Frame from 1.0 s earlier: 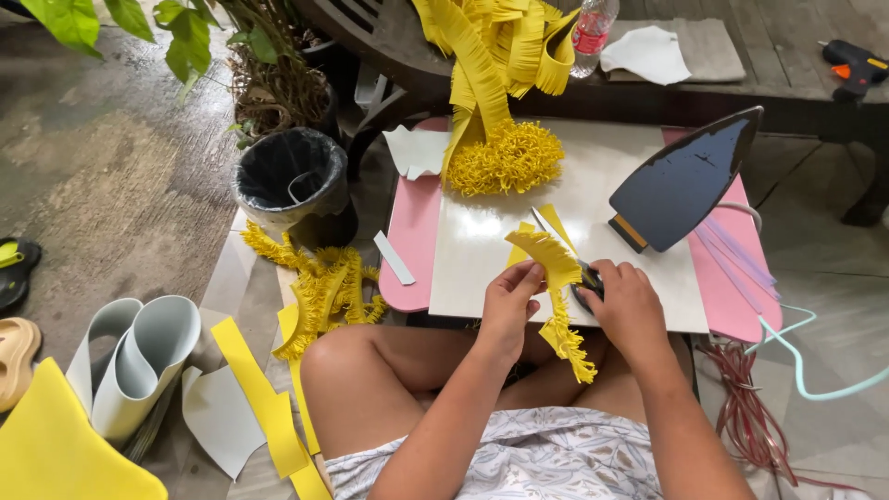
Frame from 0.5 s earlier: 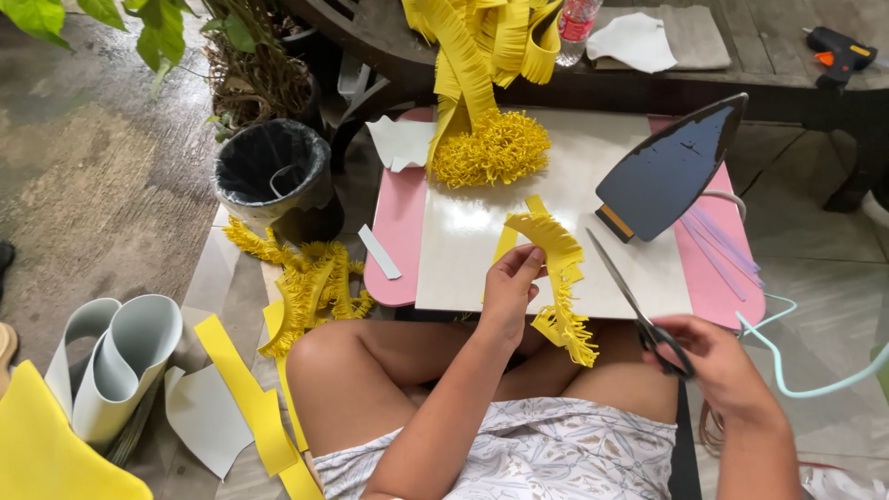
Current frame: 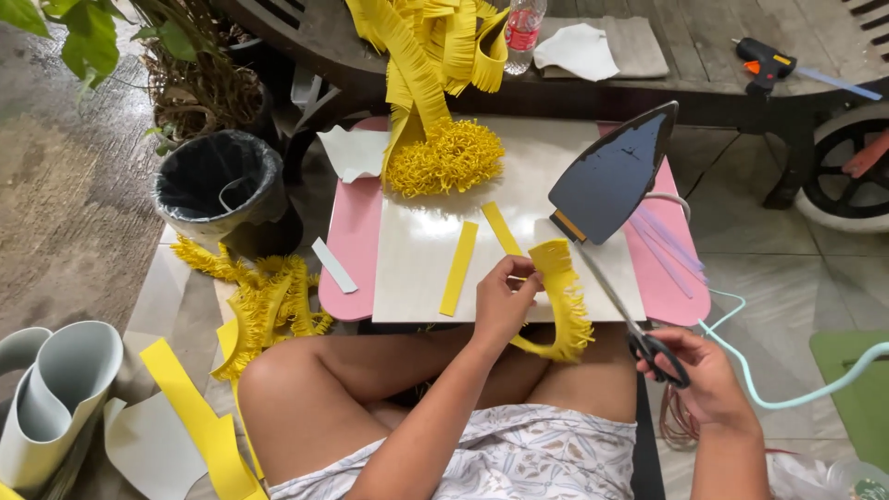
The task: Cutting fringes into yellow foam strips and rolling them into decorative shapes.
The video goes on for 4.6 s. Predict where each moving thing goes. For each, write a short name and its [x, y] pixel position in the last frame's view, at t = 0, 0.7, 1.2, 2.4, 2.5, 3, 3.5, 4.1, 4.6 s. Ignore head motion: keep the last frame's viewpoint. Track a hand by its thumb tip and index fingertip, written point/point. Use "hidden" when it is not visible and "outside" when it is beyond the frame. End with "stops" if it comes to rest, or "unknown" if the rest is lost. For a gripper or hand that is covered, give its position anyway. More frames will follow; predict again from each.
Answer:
fringed yellow foam strip: [568, 306] [599, 267] [591, 271] [600, 264] stops
black-handled scissors: [632, 328] [641, 269] [653, 263] [635, 281] [636, 281] [627, 274] [618, 265] stops
left hand: [538, 278]/[537, 273] [560, 244]/[559, 238] [552, 233]/[554, 232] [556, 232]/[554, 229] [554, 227]/[552, 227] [542, 218]/[541, 218] [545, 215]/[539, 220] [542, 211]/[538, 215] [538, 211]/[535, 211]
right hand: [660, 360]/[649, 338] [651, 297]/[659, 293] [674, 291]/[673, 286] [660, 300]/[659, 297] [660, 300]/[659, 297] [648, 292]/[650, 289] [636, 281]/[639, 277] stops

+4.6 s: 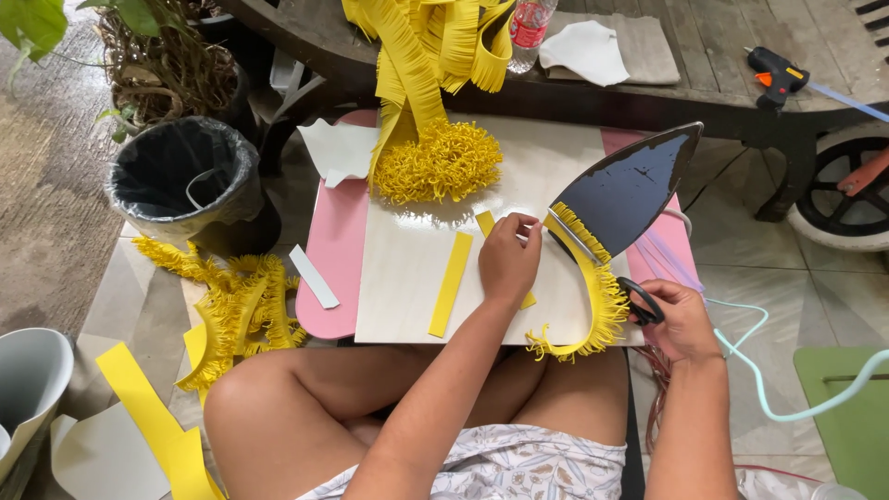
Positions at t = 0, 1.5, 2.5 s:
left hand: [537, 227]/[532, 225] [558, 246]/[559, 244] [556, 246]/[559, 239]
right hand: [633, 299]/[637, 294] [657, 287]/[655, 288] [655, 293]/[653, 289]

